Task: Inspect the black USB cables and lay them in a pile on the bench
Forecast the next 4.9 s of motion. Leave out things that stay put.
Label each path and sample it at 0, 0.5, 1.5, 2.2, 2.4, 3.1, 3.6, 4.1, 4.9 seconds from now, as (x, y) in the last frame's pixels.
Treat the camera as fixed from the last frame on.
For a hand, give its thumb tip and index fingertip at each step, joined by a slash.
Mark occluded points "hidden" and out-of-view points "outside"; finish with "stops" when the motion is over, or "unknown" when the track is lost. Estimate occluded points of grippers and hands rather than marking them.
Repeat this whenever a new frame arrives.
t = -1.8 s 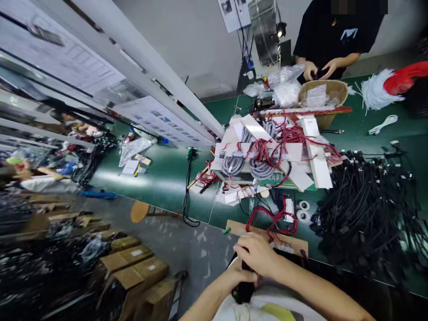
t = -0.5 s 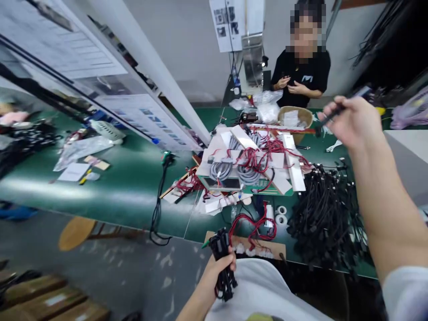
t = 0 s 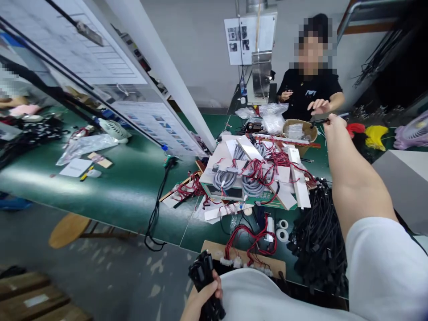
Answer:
bunch of coiled black USB cables: (207, 285) (213, 282) (222, 270) (202, 273) (192, 270) (193, 287) (193, 282) (186, 278) (182, 272)
single folded black USB cable: hidden hidden hidden (219, 254) (220, 254) (226, 254) (238, 246) (239, 244) (236, 285)
left hand: (219, 278)/(216, 277) (225, 271)/(222, 268) (232, 271)/(237, 259) (217, 274)/(219, 257) (206, 265)/(205, 256) (209, 288)/(209, 275) (209, 290)/(210, 266) (206, 280)/(202, 260) (201, 274)/(197, 259)

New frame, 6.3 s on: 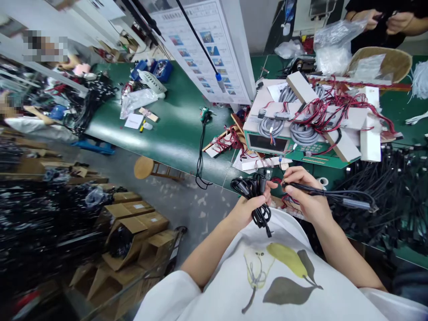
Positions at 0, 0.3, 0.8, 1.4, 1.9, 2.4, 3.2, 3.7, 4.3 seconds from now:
bunch of coiled black USB cables: (255, 198) (248, 192) (230, 185) (247, 262) (253, 261) (257, 261) (253, 257) (249, 241) (255, 224)
single folded black USB cable: (329, 194) (327, 199) (305, 194) (286, 185) (284, 190) (277, 190) (272, 189) (287, 192) (325, 195)
left hand: (266, 197)/(273, 186) (257, 192)/(261, 184) (241, 180)/(243, 178) (264, 245)/(248, 244) (266, 270)/(262, 277) (255, 294)/(267, 269) (276, 315)/(270, 293) (273, 286)/(265, 261) (258, 213)/(261, 215)
right hand: (285, 187)/(287, 184) (283, 195)/(281, 191) (279, 195)/(281, 196) (269, 189)/(273, 188) (265, 202)/(266, 203) (265, 208)/(264, 213) (261, 204)/(263, 209) (271, 201)/(263, 210) (283, 193)/(279, 196)

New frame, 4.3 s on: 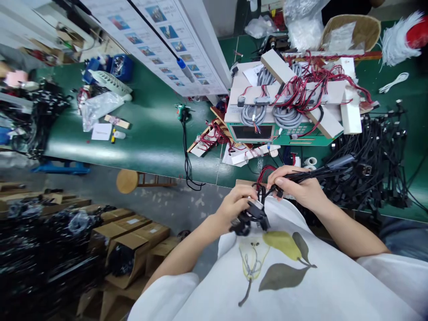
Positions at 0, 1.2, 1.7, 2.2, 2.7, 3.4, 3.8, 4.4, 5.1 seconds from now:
bunch of coiled black USB cables: (251, 217) (253, 200) (258, 198) (262, 199) (283, 207) hidden hidden (284, 201) (264, 218)
coiled black USB cable bundle: hidden hidden outside outside outside outside outside outside (309, 224)
single folded black USB cable: (314, 175) (316, 179) (320, 181) (327, 172) hidden hidden hidden hidden hidden
left hand: (253, 205)/(255, 206) (262, 196)/(268, 187) (268, 202)/(273, 201) (267, 188)/(272, 185) (297, 210)/(292, 201) unknown
right hand: (274, 181)/(271, 185) (277, 178)/(280, 181) (280, 179)/(281, 182) (291, 174)/(290, 179) (285, 192)/(277, 186) outside/(371, 7) outside outside (298, 236)/(289, 225)

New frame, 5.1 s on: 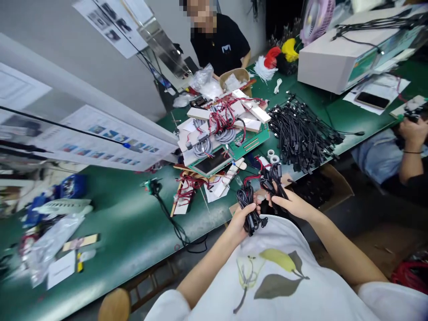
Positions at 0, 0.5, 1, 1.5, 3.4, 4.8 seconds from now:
bunch of coiled black USB cables: (249, 207) (272, 190) (277, 187) (261, 186) hidden (294, 206)
coiled black USB cable bundle: (274, 185) (281, 181) (293, 181) (298, 181) (314, 193) (329, 164)
left hand: (257, 204)/(255, 198) (284, 189)/(278, 184) (289, 187)/(281, 181) (266, 181)/(268, 182) unknown
right hand: (272, 198)/(267, 197) (282, 194)/(278, 176) (288, 189)/(285, 178) (292, 186)/(289, 180) (307, 190)/(307, 189) (316, 171)/(319, 173)

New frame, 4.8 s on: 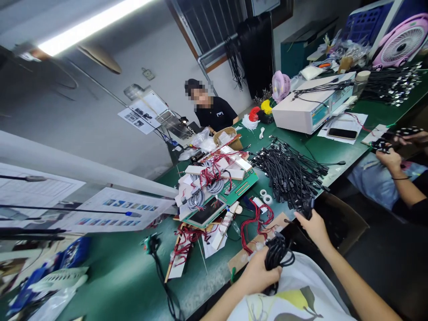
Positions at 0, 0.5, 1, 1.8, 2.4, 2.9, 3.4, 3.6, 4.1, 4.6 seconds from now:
bunch of coiled black USB cables: (276, 259) (285, 250) (290, 273) outside (269, 314) (282, 288) (271, 277) (277, 279) (278, 283) (281, 286)
coiled black USB cable bundle: (303, 206) (303, 224) (319, 247) outside outside (317, 275) (313, 268) (316, 273) (318, 262) (307, 252)
left hand: (278, 267)/(279, 254) (290, 257)/(289, 241) (305, 289)/(295, 268) outside/(256, 319) (278, 319)/(280, 289) (292, 295)/(290, 283) (280, 270)/(275, 267) (283, 270)/(280, 268) (285, 278)/(282, 269) (290, 281)/(286, 271)
right hand: (294, 215)/(299, 215) (293, 227)/(292, 221) (309, 251)/(306, 239) outside outside (318, 294)/(312, 287) (306, 280)/(305, 271) (309, 278)/(305, 272) (318, 255)/(305, 257) (302, 259)/(297, 250)

